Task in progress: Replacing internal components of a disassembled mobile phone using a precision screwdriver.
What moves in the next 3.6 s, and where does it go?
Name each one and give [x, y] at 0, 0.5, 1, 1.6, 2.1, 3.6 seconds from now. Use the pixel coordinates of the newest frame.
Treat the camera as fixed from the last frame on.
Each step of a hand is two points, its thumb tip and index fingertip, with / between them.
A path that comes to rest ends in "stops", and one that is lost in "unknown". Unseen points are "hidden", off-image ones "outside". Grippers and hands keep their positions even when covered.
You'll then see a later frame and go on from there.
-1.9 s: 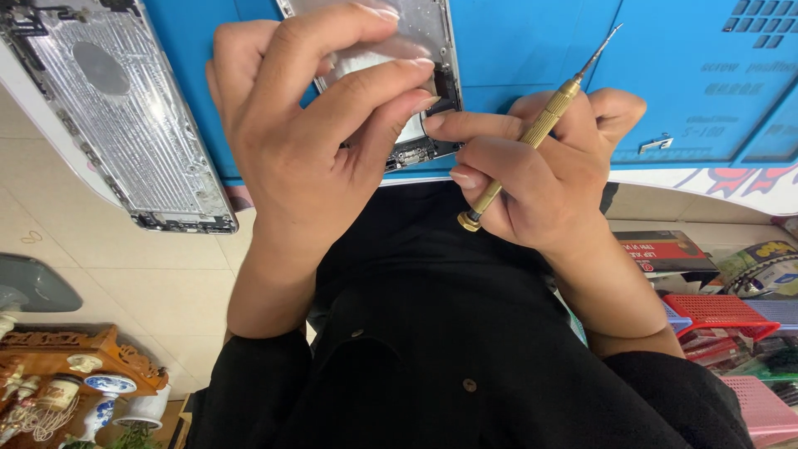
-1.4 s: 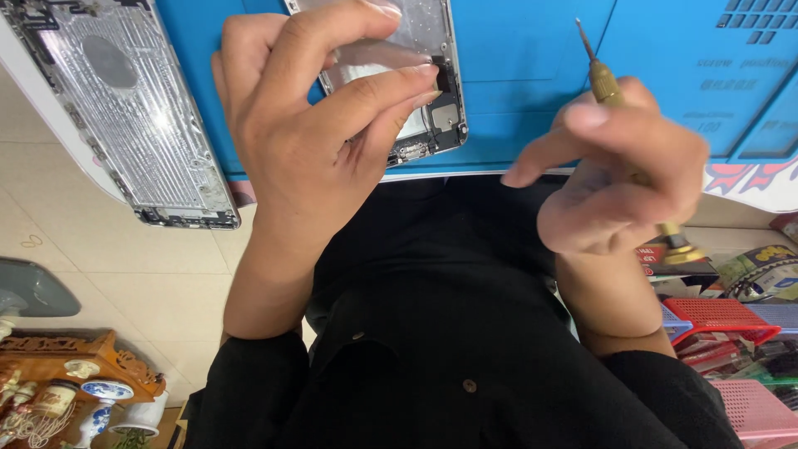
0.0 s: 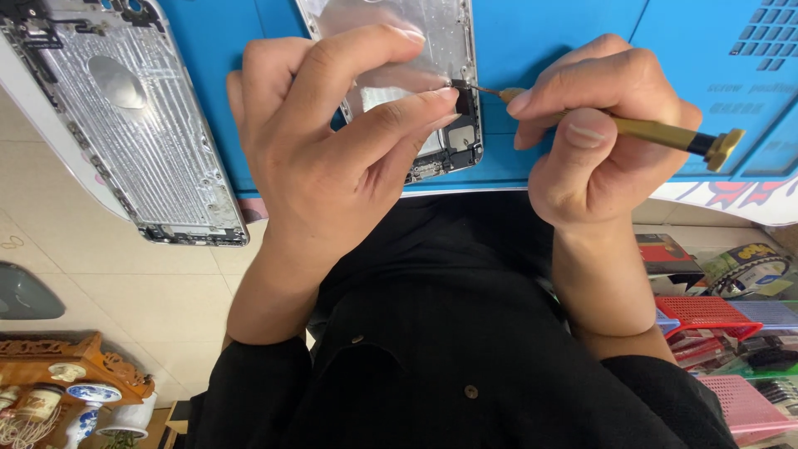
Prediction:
gold precision screwdriver: [623, 126] [619, 133] [612, 121] [608, 122] [604, 126] [590, 139]
right hand: [585, 125]/[541, 94] [586, 135]/[538, 99] [569, 103]/[576, 102] [565, 96]/[558, 99] [557, 100]/[558, 101] [536, 104]/[548, 106]

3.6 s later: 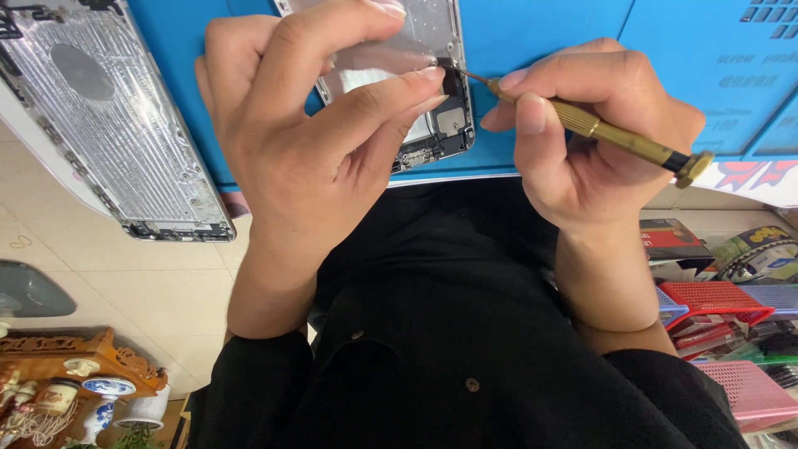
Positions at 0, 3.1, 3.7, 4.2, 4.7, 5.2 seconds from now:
gold precision screwdriver: [583, 123] hidden hidden hidden hidden outside
left hand: [424, 102]/[432, 84] [424, 138]/[407, 119] [424, 129]/[408, 104] [419, 124]/[403, 100] [416, 126]/[409, 111] [424, 124]/[418, 122]

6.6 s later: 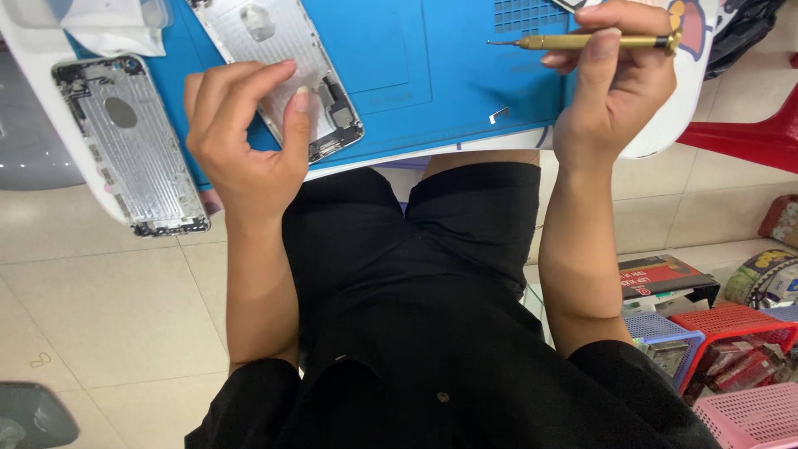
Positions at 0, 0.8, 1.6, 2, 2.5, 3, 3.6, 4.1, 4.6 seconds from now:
gold precision screwdriver: [576, 42] [415, 68] [410, 75] [405, 77] [404, 76] [405, 76] [406, 77] [497, 84] [439, 85]
tiny silver screw: hidden hidden hidden hidden hidden hidden hidden [414, 107] [362, 113]
left hand: [304, 91]/[291, 69] [332, 128]/[298, 107] [322, 119]/[300, 116] [327, 117]/[303, 111] [325, 118]/[303, 112] [326, 117]/[304, 111] [324, 131]/[294, 97] [294, 94]/[285, 71] [312, 89]/[303, 67]
right hand: [597, 36]/[581, 24] [401, 64]/[402, 65] [393, 75]/[394, 75] [387, 77]/[391, 75] [386, 78]/[389, 76] [387, 76]/[389, 79] [390, 77]/[392, 76] [507, 76]/[490, 80] [427, 81]/[438, 74]

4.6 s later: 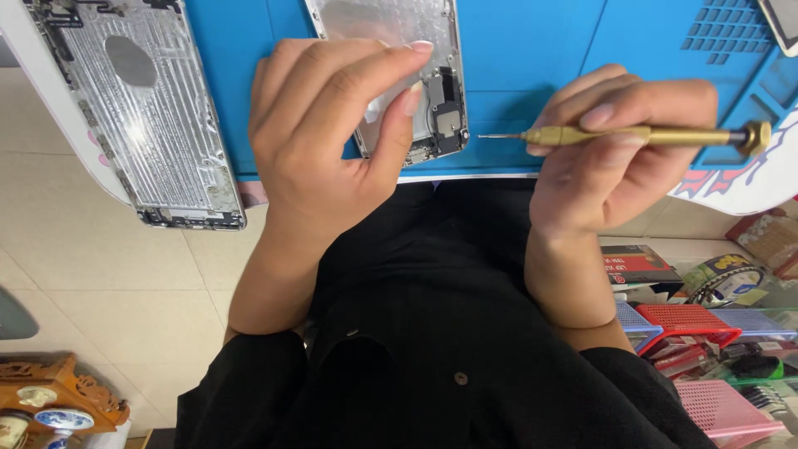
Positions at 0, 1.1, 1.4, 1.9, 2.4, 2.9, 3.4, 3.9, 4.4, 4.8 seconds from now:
gold precision screwdriver: [623, 136] [531, 166] [500, 174] [455, 141] [431, 152] [409, 153] outside [508, 264] [512, 291] [554, 300]
left hand: [416, 84]/[422, 58] [417, 92]/[425, 63] [419, 99]/[418, 78] [416, 105]/[412, 88] [403, 110]/[404, 97] [398, 104]/[399, 93] [394, 116]/[400, 103] [369, 122]/[387, 104] [362, 136]/[356, 136] [332, 161]/[320, 182]
right hand: [621, 137]/[612, 107] [472, 136]/[503, 122] [424, 140]/[463, 134] [479, 188]/[498, 168] [453, 167]/[506, 195] [435, 162]/[454, 172] [779, 192]/[785, 173] [549, 270]/[534, 258] [548, 241]/[516, 279] [600, 284]/[540, 301]

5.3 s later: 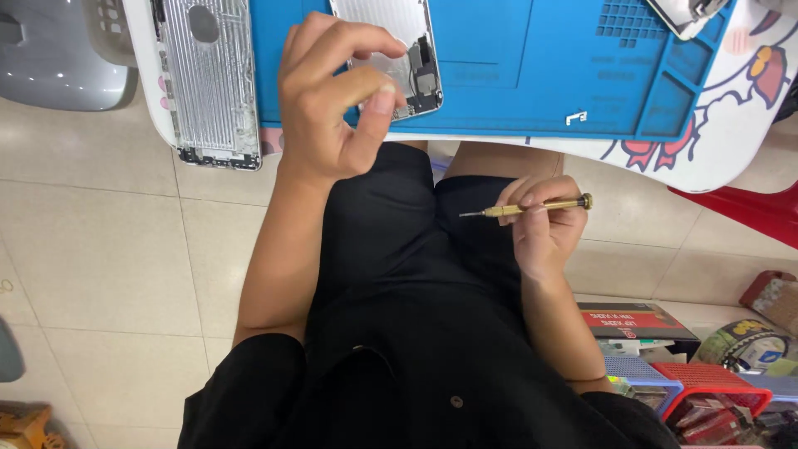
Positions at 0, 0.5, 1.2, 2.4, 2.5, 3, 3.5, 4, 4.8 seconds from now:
gold precision screwdriver: [526, 207] [542, 73] [517, 42] [688, 81] [684, 85] [680, 71] [685, 58] [596, 51] [638, 115]
left hand: [395, 94]/[392, 101] [397, 81]/[411, 44] [410, 85]/[421, 40] [415, 76]/[423, 40] [419, 71]/[426, 37] [427, 72]/[429, 35] [425, 70]/[427, 37] [424, 71]/[427, 34] [428, 93]/[433, 54]
right hand: [540, 201]/[531, 199] [487, 99]/[496, 99] [455, 93]/[473, 86] [701, 113]/[695, 48] [689, 102]/[667, 56] [621, 67]/[648, 61] [603, 81]/[658, 52] [542, 35]/[564, 18] [657, 143]/[624, 76]

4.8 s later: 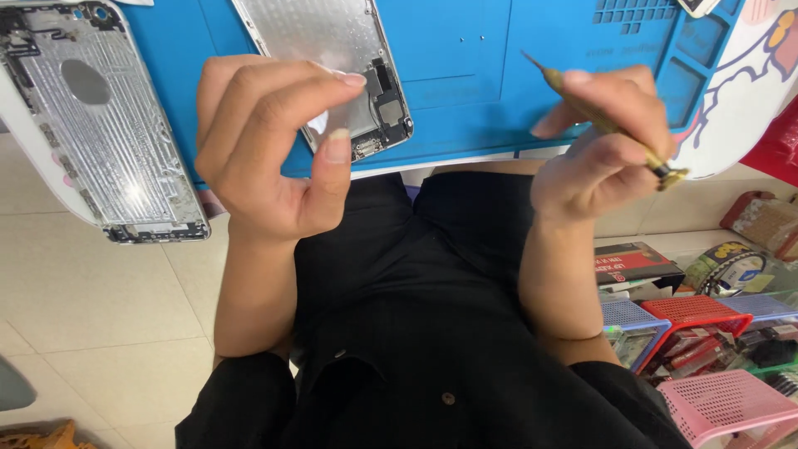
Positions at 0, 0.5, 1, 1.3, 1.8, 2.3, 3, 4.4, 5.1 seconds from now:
gold precision screwdriver: [601, 120] [556, 113] [560, 112] [559, 106] [540, 102] [515, 101] [503, 103] [502, 108] [505, 110]
tiny silver screw: [463, 40] [463, 40] [467, 34] [470, 31] [474, 25] [402, 70] [391, 104] hidden hidden
left hand: [351, 126]/[350, 80] [418, 320]/[413, 322] [334, 160]/[323, 145] [310, 157]/[297, 143] [387, 199]/[368, 181] [380, 118]/[357, 103] [399, 109]/[365, 87] [395, 112]/[370, 94] [393, 113]/[372, 97]
right hand: [622, 156]/[585, 72] [543, 116]/[524, 72] [538, 96]/[527, 50] [545, 100]/[528, 53] [543, 118]/[514, 65] [503, 105]/[506, 76] [490, 102]/[484, 85] [485, 106]/[469, 95] [488, 108]/[469, 93]

